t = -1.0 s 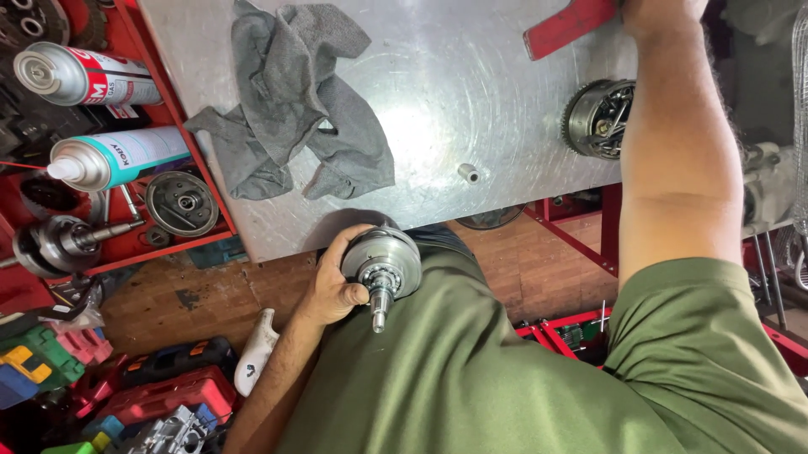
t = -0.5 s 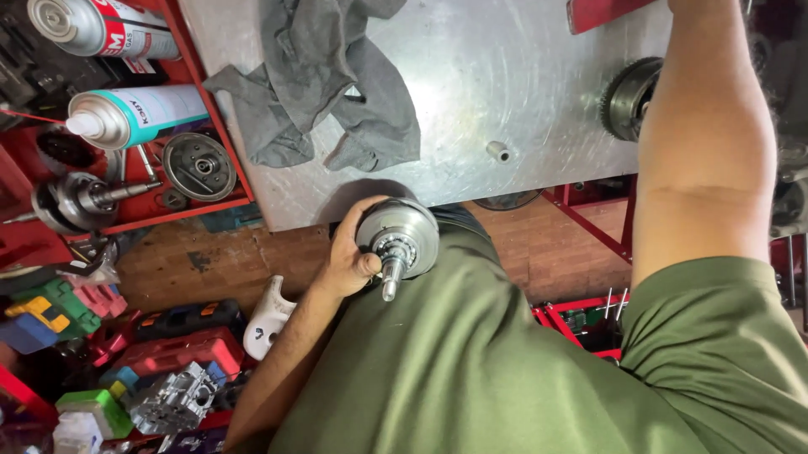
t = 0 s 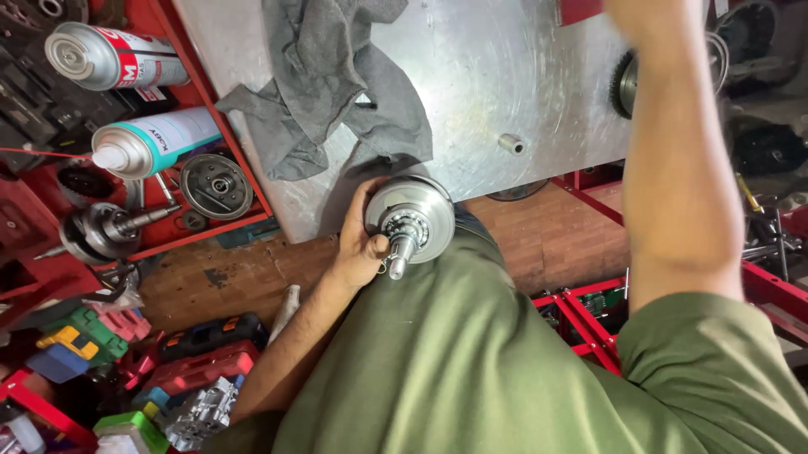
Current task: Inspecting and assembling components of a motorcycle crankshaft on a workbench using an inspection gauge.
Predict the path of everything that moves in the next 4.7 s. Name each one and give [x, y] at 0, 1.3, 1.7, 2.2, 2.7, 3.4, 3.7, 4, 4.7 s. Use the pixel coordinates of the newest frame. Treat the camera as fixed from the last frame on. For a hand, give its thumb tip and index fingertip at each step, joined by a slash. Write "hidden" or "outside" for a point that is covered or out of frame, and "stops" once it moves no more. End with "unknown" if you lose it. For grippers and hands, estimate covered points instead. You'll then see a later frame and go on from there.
steel crankshaft with bearing and connecting rod: [409, 223] [443, 250] [452, 263] [440, 270] [389, 235] [453, 228] [506, 294] [555, 375] [644, 451]
red U-shaped metal plate: [579, 10] [579, 10] [579, 10] [579, 10] [574, 104] [567, 222] [553, 295] [570, 367] [634, 443]
left hand: [380, 245]/[389, 177] [426, 203]/[426, 204] [438, 231]/[461, 214] [419, 235]/[439, 221] [346, 212]/[367, 185] [429, 188]/[453, 173] [510, 258]/[522, 248] [570, 350]/[574, 339] [671, 438]/[661, 427]
right hand: [604, 1]/[614, 13] [472, 261]/[483, 216] [481, 268]/[486, 225] [564, 104]/[564, 91] unknown

